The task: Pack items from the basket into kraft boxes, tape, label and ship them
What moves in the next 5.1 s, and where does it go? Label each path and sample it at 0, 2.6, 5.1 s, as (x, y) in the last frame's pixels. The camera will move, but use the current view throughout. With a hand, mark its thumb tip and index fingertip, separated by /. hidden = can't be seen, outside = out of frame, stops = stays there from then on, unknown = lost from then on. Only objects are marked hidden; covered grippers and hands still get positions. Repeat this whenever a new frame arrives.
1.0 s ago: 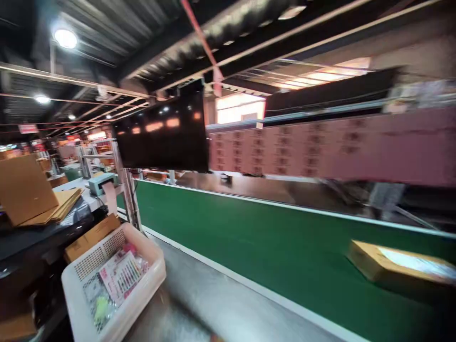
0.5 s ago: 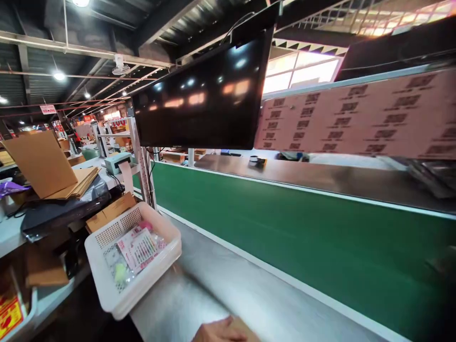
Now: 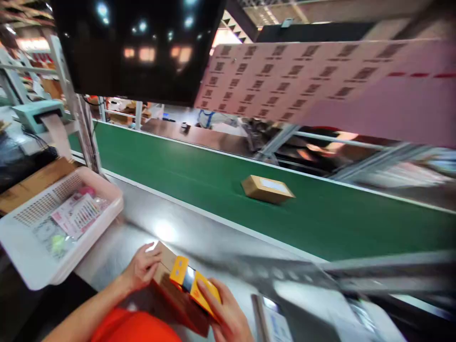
yellow tape dispenser: (194, 285) (199, 306) hidden
right hand: (220, 316)/(202, 286) (215, 341)/(196, 299) unknown

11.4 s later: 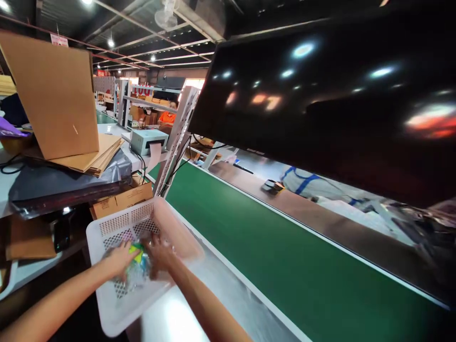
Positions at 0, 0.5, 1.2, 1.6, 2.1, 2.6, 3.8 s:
bagged yellow and green items: (137, 255) (140, 261) (127, 270) outside outside outside hidden
small clear plastic packet: (151, 256) (155, 255) (208, 286) (267, 322) hidden hidden hidden
left hand: (123, 283)/(140, 252) (129, 286)/(140, 262) (125, 275)/(132, 253) unknown
right hand: (154, 274)/(141, 238) (167, 247)/(161, 244) unknown

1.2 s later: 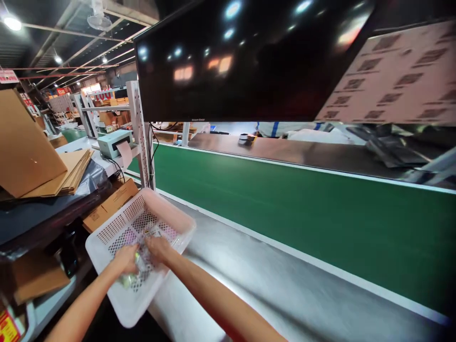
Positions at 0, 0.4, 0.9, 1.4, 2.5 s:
bagged yellow and green items: (132, 268) (190, 318) outside outside hidden
small clear plastic packet: (194, 249) (233, 255) hidden hidden hidden

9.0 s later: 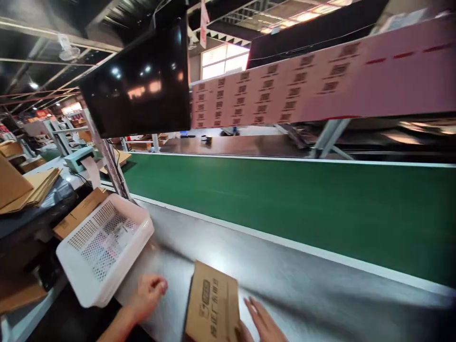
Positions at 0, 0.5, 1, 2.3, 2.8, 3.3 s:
white shipping label: (123, 235) (123, 235) (169, 270) hidden hidden outside
left hand: (161, 277)/(162, 286) (117, 235)/(113, 231) (161, 254)/(159, 244) unknown

